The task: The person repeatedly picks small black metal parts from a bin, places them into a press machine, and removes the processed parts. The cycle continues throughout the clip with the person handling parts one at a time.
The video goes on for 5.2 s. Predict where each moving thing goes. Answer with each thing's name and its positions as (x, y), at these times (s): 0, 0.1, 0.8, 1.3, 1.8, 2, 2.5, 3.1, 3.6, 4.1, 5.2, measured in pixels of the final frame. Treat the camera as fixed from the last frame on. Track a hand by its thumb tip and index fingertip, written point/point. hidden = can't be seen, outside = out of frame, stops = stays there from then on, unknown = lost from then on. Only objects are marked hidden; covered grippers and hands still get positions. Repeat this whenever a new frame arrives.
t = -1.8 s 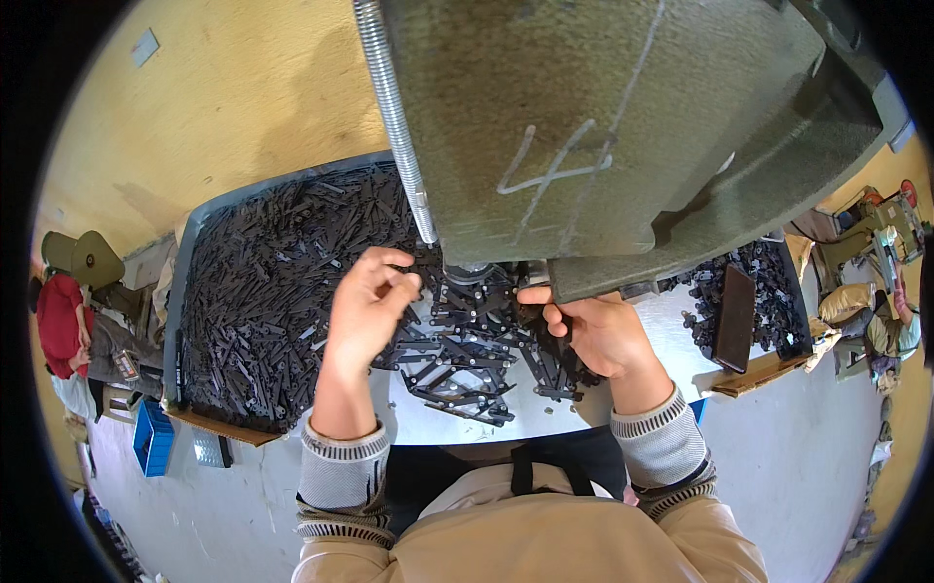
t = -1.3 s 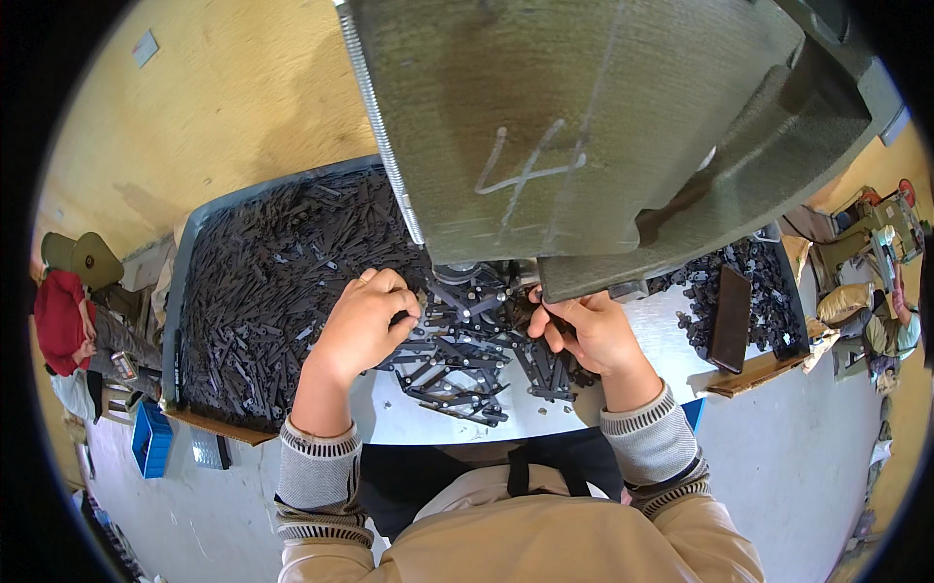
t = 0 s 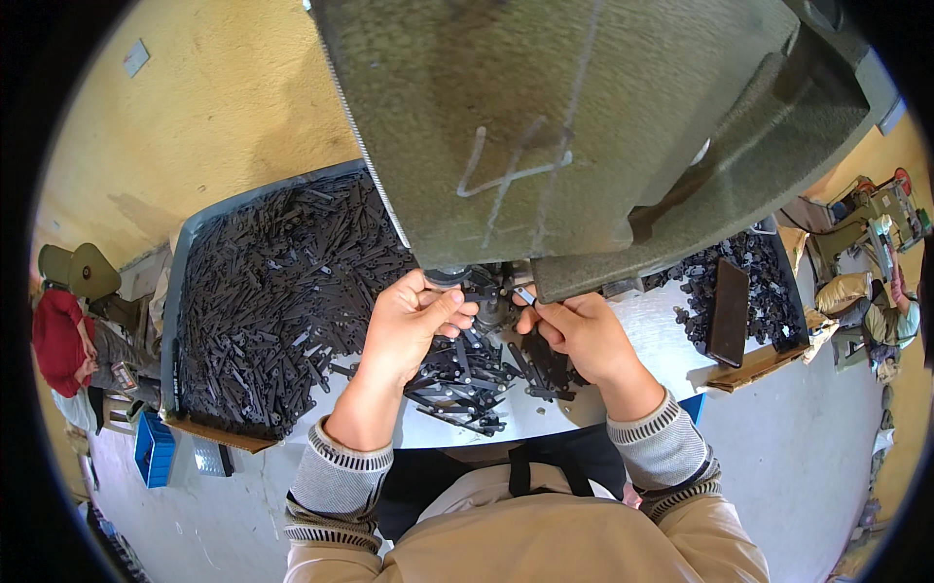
black metal strip: (467, 296) (472, 299) (477, 303) (468, 303) (423, 287) (442, 305) (464, 318) hidden hidden hidden hidden
black metal strip: (525, 296) (509, 299) (505, 306) hidden hidden hidden hidden hidden hidden hidden hidden
black metal strip: hidden hidden hidden hidden hidden hidden hidden hidden (437, 289) (479, 297) (442, 291)
black metal strip: hidden hidden hidden hidden hidden hidden hidden hidden (526, 300) (504, 299) hidden
left hand: (459, 288)/(460, 295) (462, 292)/(462, 297) (460, 298)/(461, 298) (461, 297)/(462, 300) (406, 285)/(410, 279) (416, 300)/(427, 296) (444, 311)/(457, 306) (363, 302)/(371, 292) (435, 293)/(431, 285) (474, 302)/(472, 297) (426, 274)/(427, 275)
right hand: (535, 297)/(524, 313) (528, 302)/(516, 313) (528, 318)/(530, 317) (577, 373)/(583, 369) (515, 301)/(516, 291) (505, 304)/(504, 293) (538, 306)/(532, 296) (568, 295)/(553, 296) (540, 305)/(534, 308) (514, 300)/(512, 305) (542, 330)/(545, 327)

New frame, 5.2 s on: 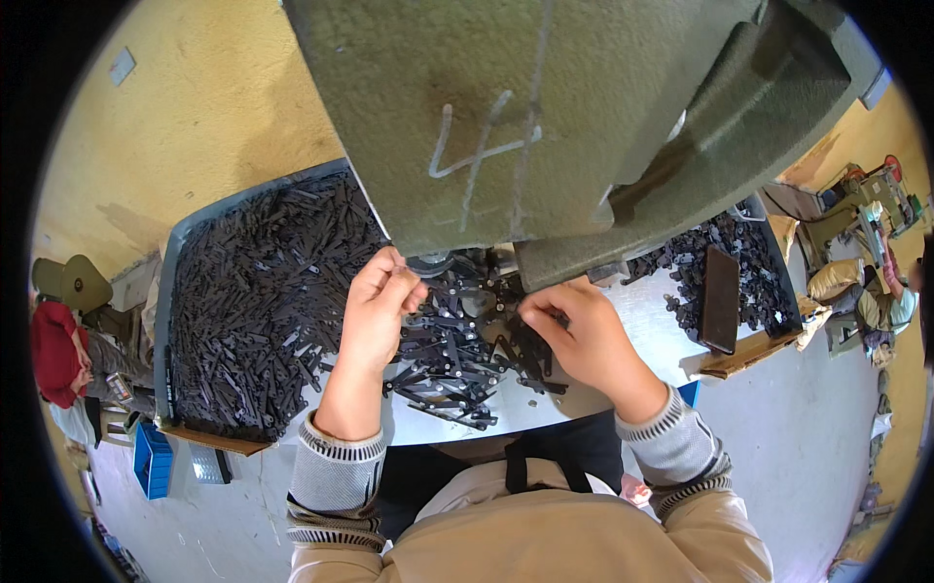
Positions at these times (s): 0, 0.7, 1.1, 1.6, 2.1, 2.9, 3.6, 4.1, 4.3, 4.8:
black metal strip: hidden hidden hidden (396, 320) (411, 291) (458, 296) (461, 291) (418, 287) (423, 289) (438, 300)
black metal strip: hidden hidden hidden (541, 344) (519, 310) (487, 298) hidden hidden hidden hidden
left hand: (413, 270)/(414, 270) (412, 280)/(414, 273) (354, 286)/(352, 277) (380, 322)/(362, 321) (396, 280)/(396, 280) (452, 294)/(452, 293) (446, 284)/(446, 292) (399, 270)/(400, 263) (405, 272)/(405, 265) (420, 279)/(413, 275)
right hand: (531, 322)/(534, 318) (541, 328)/(543, 320) (558, 390)/(565, 377) (555, 353)/(553, 344) (524, 322)/(521, 313) (501, 302)/(499, 292) (582, 337)/(591, 336) (492, 295)/(497, 281) (488, 302)/(486, 288) (528, 315)/(527, 299)

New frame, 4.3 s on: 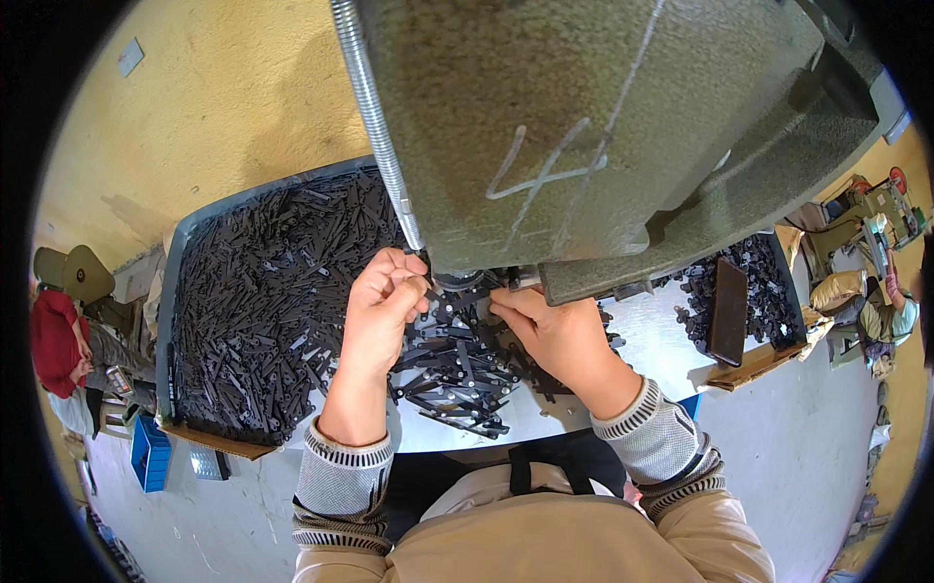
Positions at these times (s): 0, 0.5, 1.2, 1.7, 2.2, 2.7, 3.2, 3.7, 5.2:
black metal strip: (436, 296) (451, 308) hidden hidden hidden hidden hidden hidden hidden
black metal strip: hidden hidden (433, 328) (419, 278) (483, 296) (471, 297) (473, 293) (432, 294) hidden
black metal strip: hidden hidden hidden (537, 330) (513, 303) (508, 302) hidden hidden hidden
left hand: (418, 279)/(418, 271) (433, 286)/(426, 281) (415, 329)/(399, 324) (428, 294)/(419, 289) (476, 289)/(471, 278) (463, 296)/(458, 294) (455, 287)/(452, 292) (408, 285)/(413, 272) (386, 358)/(379, 349)
right hand: (502, 311)/(501, 297) (542, 326)/(542, 309) (574, 396)/(579, 388) (549, 343)/(553, 342) (526, 313)/(526, 318) (533, 315)/(530, 303) (591, 342)/(592, 336) (503, 307)/(504, 295) (560, 339)/(562, 327)

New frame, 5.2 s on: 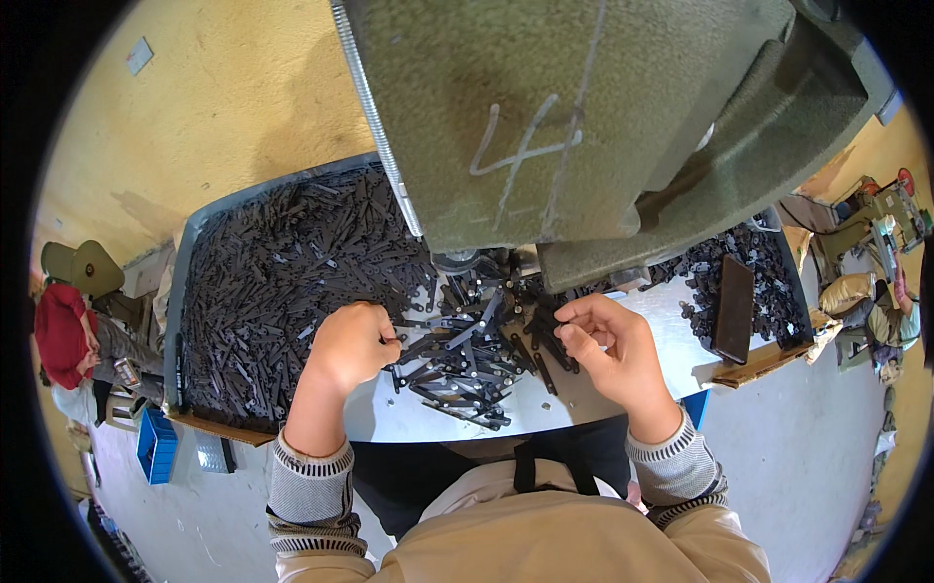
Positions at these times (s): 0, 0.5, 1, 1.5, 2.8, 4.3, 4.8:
black metal strip: hidden (411, 319) (445, 285) (479, 290) (432, 283) hidden hidden
black metal strip: (552, 321) (559, 311) (538, 292) (505, 289) hidden hidden hidden
black metal strip: hidden hidden hidden hidden hidden (436, 343) (454, 287)
black metal strip: hidden hidden hidden hidden hidden (550, 323) (537, 297)
left hand: (391, 349)/(384, 340) (403, 314)/(392, 314) (429, 287)/(431, 279) (474, 291)/(471, 292) (408, 267)/(407, 258) (413, 351)/(407, 345) (450, 287)/(449, 280)
right hand: (563, 332)/(565, 320) (565, 324)/(567, 316) (551, 304)/(548, 306) (520, 296)/(519, 291) (508, 285)/(518, 275) (570, 327)/(573, 313) (559, 302)/(547, 312)

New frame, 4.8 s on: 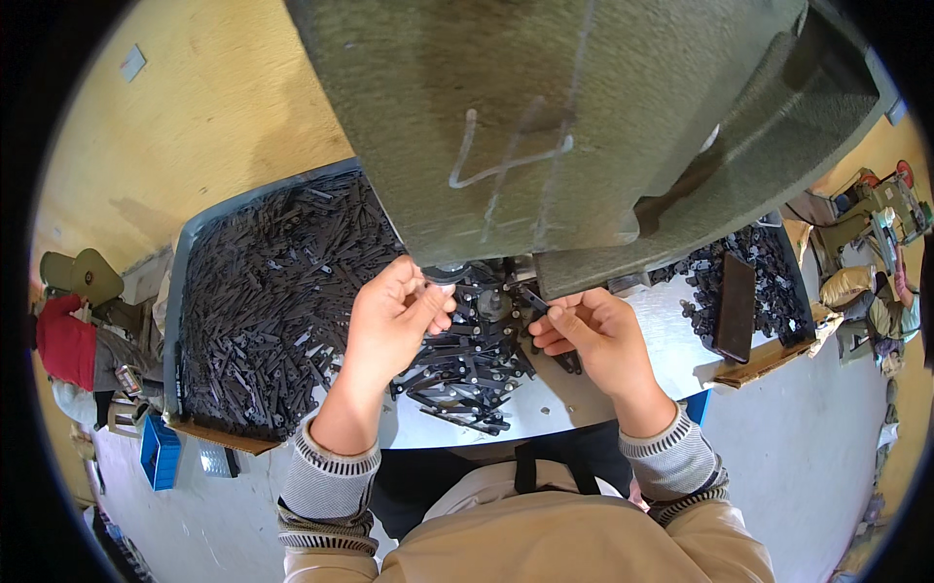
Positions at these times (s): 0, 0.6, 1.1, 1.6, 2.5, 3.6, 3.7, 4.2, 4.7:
black metal strip: (450, 291) (471, 294) (474, 302) (454, 293) (446, 296) hidden hidden hidden hidden
black metal strip: (534, 300) (502, 295) hidden hidden hidden hidden hidden hidden hidden
black metal strip: hidden hidden hidden hidden hidden (427, 306) (462, 309) (482, 295) (474, 297)
left hand: (446, 291)/(444, 284) (459, 294)/(459, 293) (461, 294)/(458, 297) (432, 281)/(432, 284) (423, 286)/(424, 279) (423, 327)/(406, 324) (454, 319)/(439, 315) (478, 298)/(468, 294) (460, 297)/(458, 295)
right hand: (557, 305)/(545, 315) (513, 291)/(512, 301) (625, 352)/(625, 341) (600, 347)/(600, 331) (553, 299)/(559, 287) (570, 305)/(569, 304) (562, 304)/(562, 303) (516, 300)/(513, 304) (628, 351)/(627, 337)

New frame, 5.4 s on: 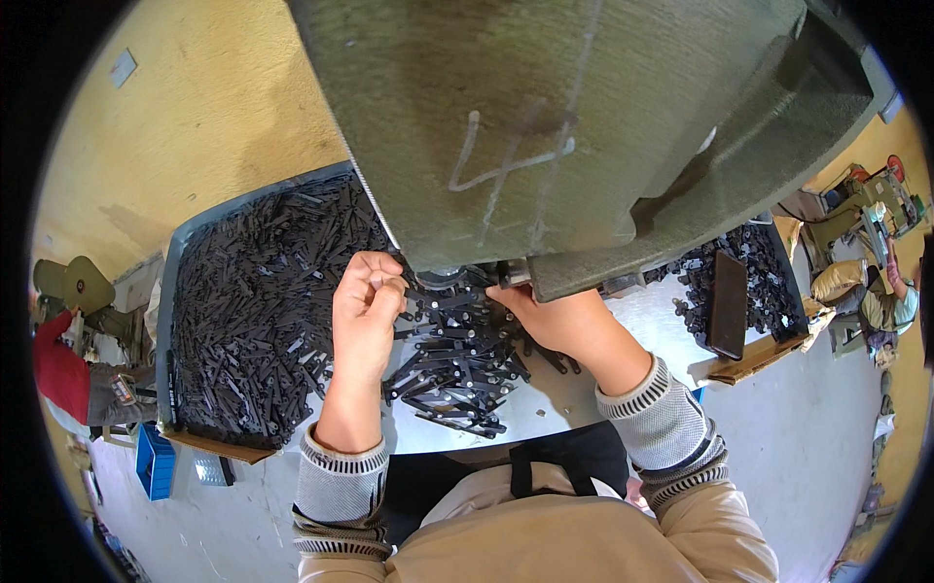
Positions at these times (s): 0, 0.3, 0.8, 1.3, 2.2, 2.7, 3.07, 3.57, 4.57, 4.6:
black metal strip: hidden hidden hidden (416, 331) (481, 301) (468, 299) (467, 296) (443, 297) (438, 302) (437, 302)
black metal strip: hidden hidden hidden (552, 312) (507, 299) hidden hidden hidden hidden hidden
left hand: (398, 281)/(397, 268) (411, 285)/(405, 269) (402, 296)/(394, 283) (400, 343)/(395, 332) (471, 311)/(469, 305) (456, 310)/(454, 308) (452, 295)/(450, 302) (418, 281)/(420, 282) (417, 288)/(412, 274) (417, 289)/(412, 275)
right hand: (495, 292)/(506, 277) (502, 291)/(506, 276) (569, 334)/(559, 322) (558, 332)/(560, 317) (525, 294)/(518, 296) (581, 302)/(581, 296) (614, 340)/(615, 327) (611, 355)/(616, 337) (516, 293)/(516, 275) (519, 291)/(520, 272)

